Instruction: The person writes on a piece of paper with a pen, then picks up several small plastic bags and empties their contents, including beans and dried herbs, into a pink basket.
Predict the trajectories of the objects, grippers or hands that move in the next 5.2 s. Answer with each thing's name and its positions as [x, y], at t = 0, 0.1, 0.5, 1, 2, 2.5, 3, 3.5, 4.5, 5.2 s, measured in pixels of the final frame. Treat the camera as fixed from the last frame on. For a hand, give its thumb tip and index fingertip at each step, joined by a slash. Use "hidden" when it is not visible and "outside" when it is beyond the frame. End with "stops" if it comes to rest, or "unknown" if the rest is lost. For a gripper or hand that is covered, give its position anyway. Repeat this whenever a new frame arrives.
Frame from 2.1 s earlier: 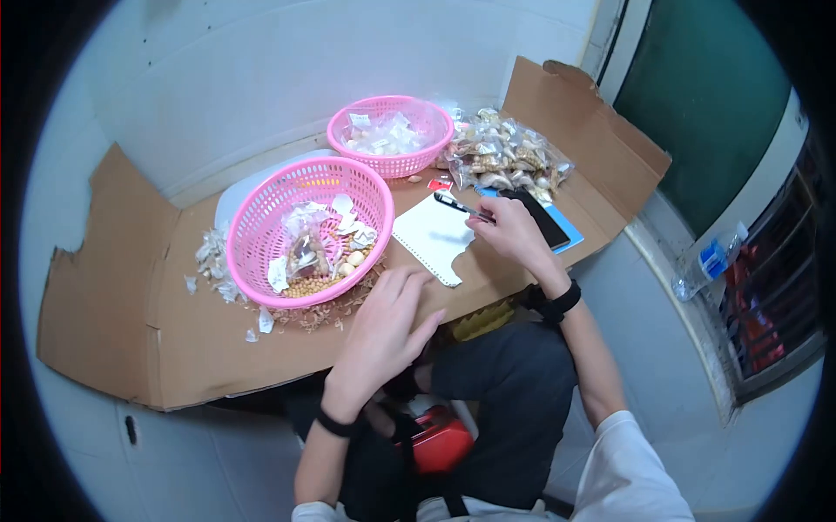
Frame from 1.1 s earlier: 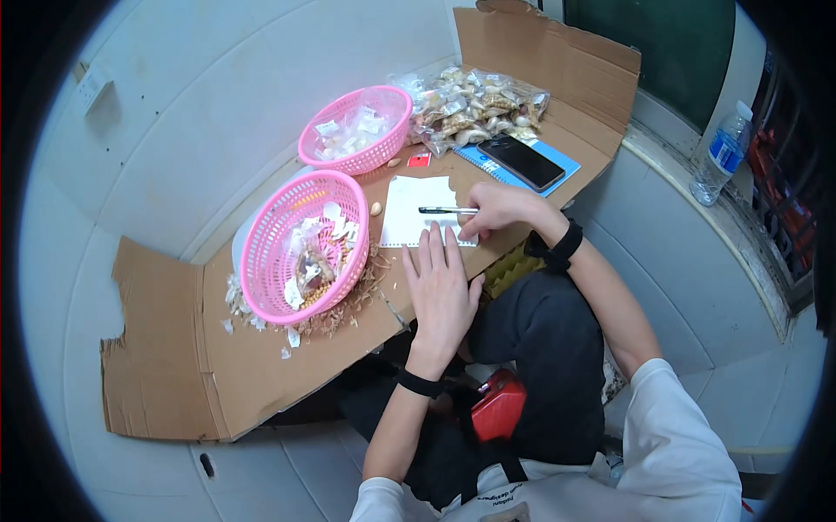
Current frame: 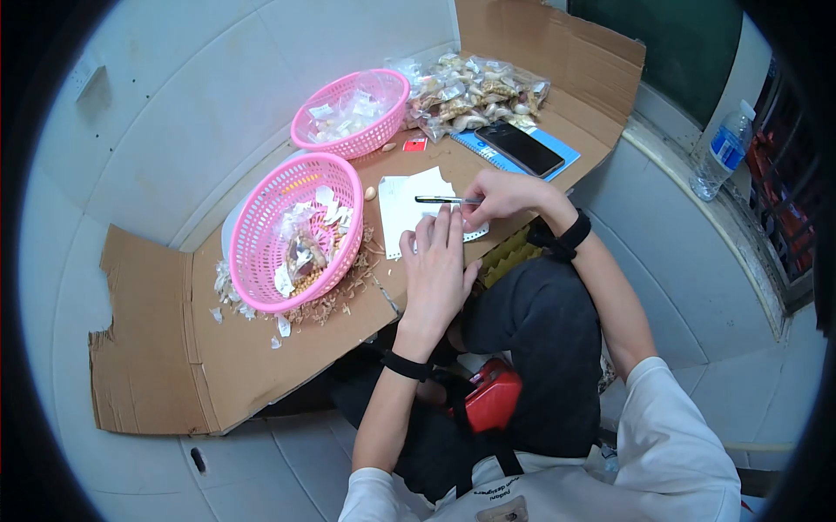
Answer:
black and clear pen: [447, 200] [446, 198] [446, 202] [446, 211] [419, 127] [456, 165] stops
left hand: [476, 264]/[455, 211] [474, 264]/[456, 213] [473, 263]/[455, 213] [472, 264]/[452, 216] [451, 274]/[421, 221] [457, 269]/[418, 224] stops
right hand: [469, 232]/[478, 224] [469, 230]/[477, 222] [468, 227]/[474, 219] [470, 236]/[472, 226] [418, 167]/[411, 158] [413, 196]/[427, 191] [414, 202]/[431, 197] stops

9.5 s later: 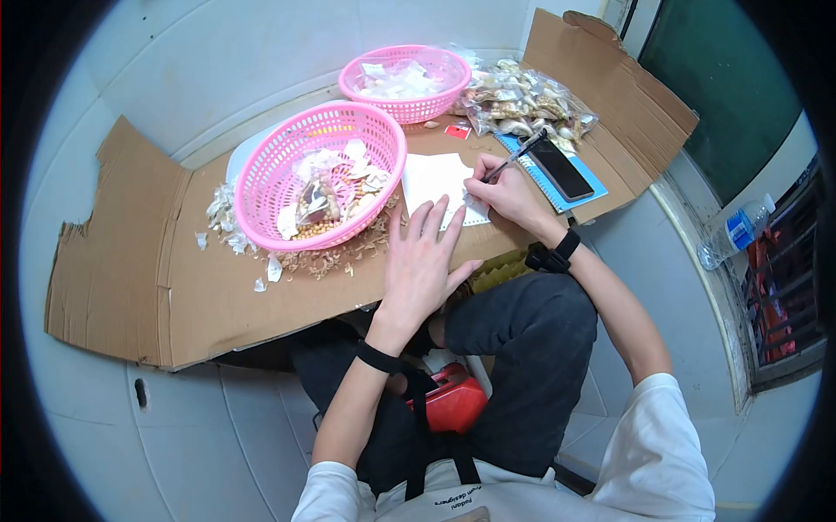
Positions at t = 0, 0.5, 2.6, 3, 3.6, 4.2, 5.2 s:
black and clear pen: [509, 161] [512, 159] [509, 160] [509, 159] [581, 139] hidden [517, 168]
torn white notebook sheet: [438, 185] [439, 185] [439, 187] [439, 186] [442, 190] [437, 188] [433, 218]
small white paper label: hidden hidden hidden hidden hidden [474, 207] [451, 173]
left hand: [476, 260]/[460, 208] [476, 261]/[460, 207] [476, 260]/[460, 208] [476, 260]/[461, 208] [475, 261]/[457, 209] [470, 262]/[452, 210] [338, 174]/[293, 181]
right hand: [466, 184]/[479, 185] [468, 183]/[481, 184] [467, 184]/[480, 185] [468, 184]/[480, 184] [533, 129]/[525, 134] [470, 190]/[482, 183] [466, 174]/[454, 165]

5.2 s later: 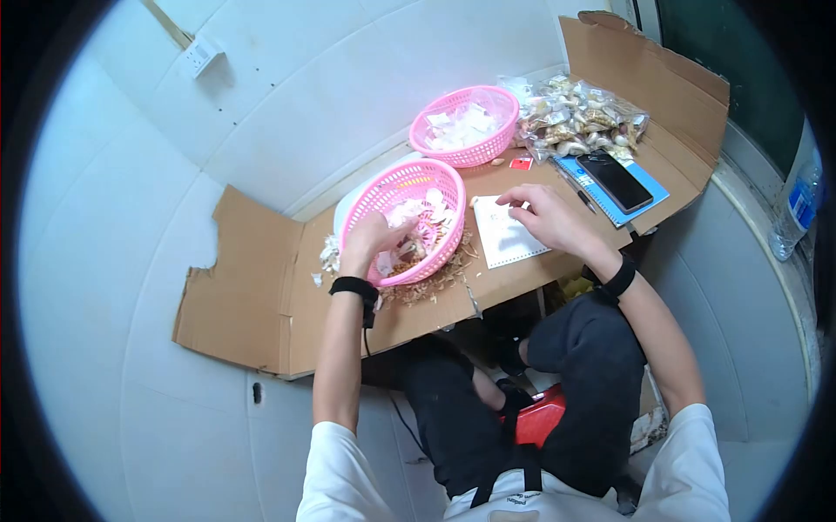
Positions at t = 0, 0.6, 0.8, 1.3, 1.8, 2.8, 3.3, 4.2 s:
small white paper label: [502, 210] [441, 202] [399, 240] [377, 252] hidden hidden hidden hidden
small clear bag of beans and herbs: [406, 240] [392, 243] [397, 277] [388, 271] [414, 277] [396, 224] [519, 119] [555, 103]
left hand: [416, 222]/[384, 230] [408, 248]/[394, 233] [409, 281]/[394, 267] [407, 277]/[387, 250] [439, 289]/[422, 260] [358, 195]/[380, 205] [305, 189]/[325, 193] [313, 209]/[322, 212]
right hand: [513, 209]/[504, 202] [451, 206]/[456, 204] [407, 237]/[412, 235] [384, 243]/[394, 237] [410, 264]/[414, 256] [405, 207]/[423, 207] [536, 81]/[534, 86] [549, 89]/[556, 84]

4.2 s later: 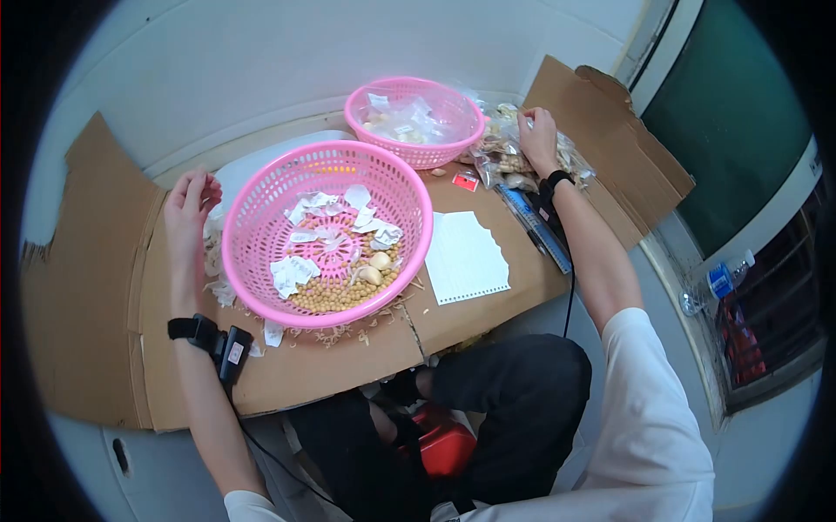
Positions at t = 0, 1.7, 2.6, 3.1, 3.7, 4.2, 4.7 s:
left hand: [198, 173]/[209, 180] [163, 187]/[171, 229] [154, 195]/[168, 234] [174, 186]/[177, 223] [157, 188]/[163, 229] [157, 192]/[163, 238] [167, 197]/[162, 234]
right hand: [520, 117]/[527, 116] [530, 96]/[542, 91] [636, 85]/[566, 33] [371, 384]/[373, 370] [381, 388]/[380, 377] [398, 379]/[396, 364] [543, 324]/[508, 256]

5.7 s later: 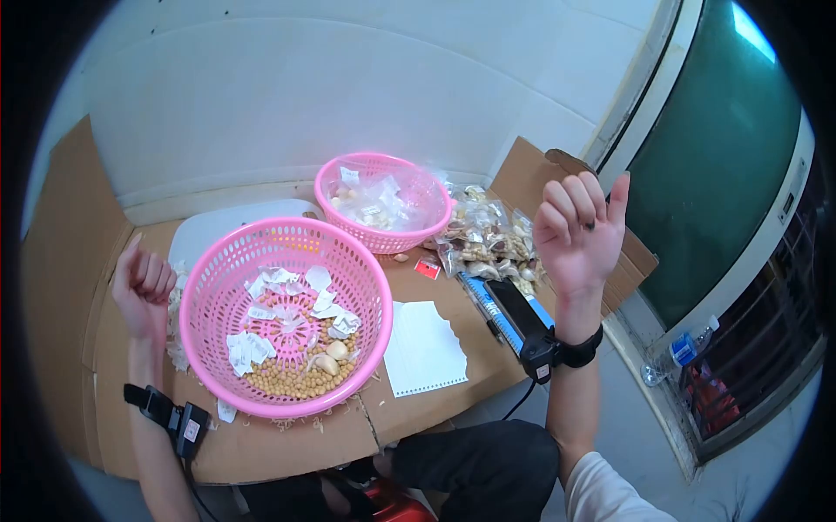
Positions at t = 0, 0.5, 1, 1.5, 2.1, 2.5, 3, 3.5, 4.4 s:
small clear bag of beans and herbs: hidden hidden hidden hidden [508, 219] [482, 209] [400, 177] [280, 266] [236, 248]
left hand: [131, 239]/[133, 286] [131, 241]/[134, 282] [130, 245]/[132, 281] [127, 238]/[130, 283] [126, 240]/[129, 280] [133, 239]/[135, 287] [156, 243]/[156, 276] [253, 253]/[262, 243] [192, 233]/[211, 232]
right hand: [630, 173]/[605, 218] [749, 312]/[713, 367] [753, 342]/[718, 386] [598, 174]/[587, 219] [485, 226]/[497, 226] [488, 218]/[506, 208] [412, 185]/[422, 154] [280, 292]/[292, 231] [302, 275]/[305, 273]

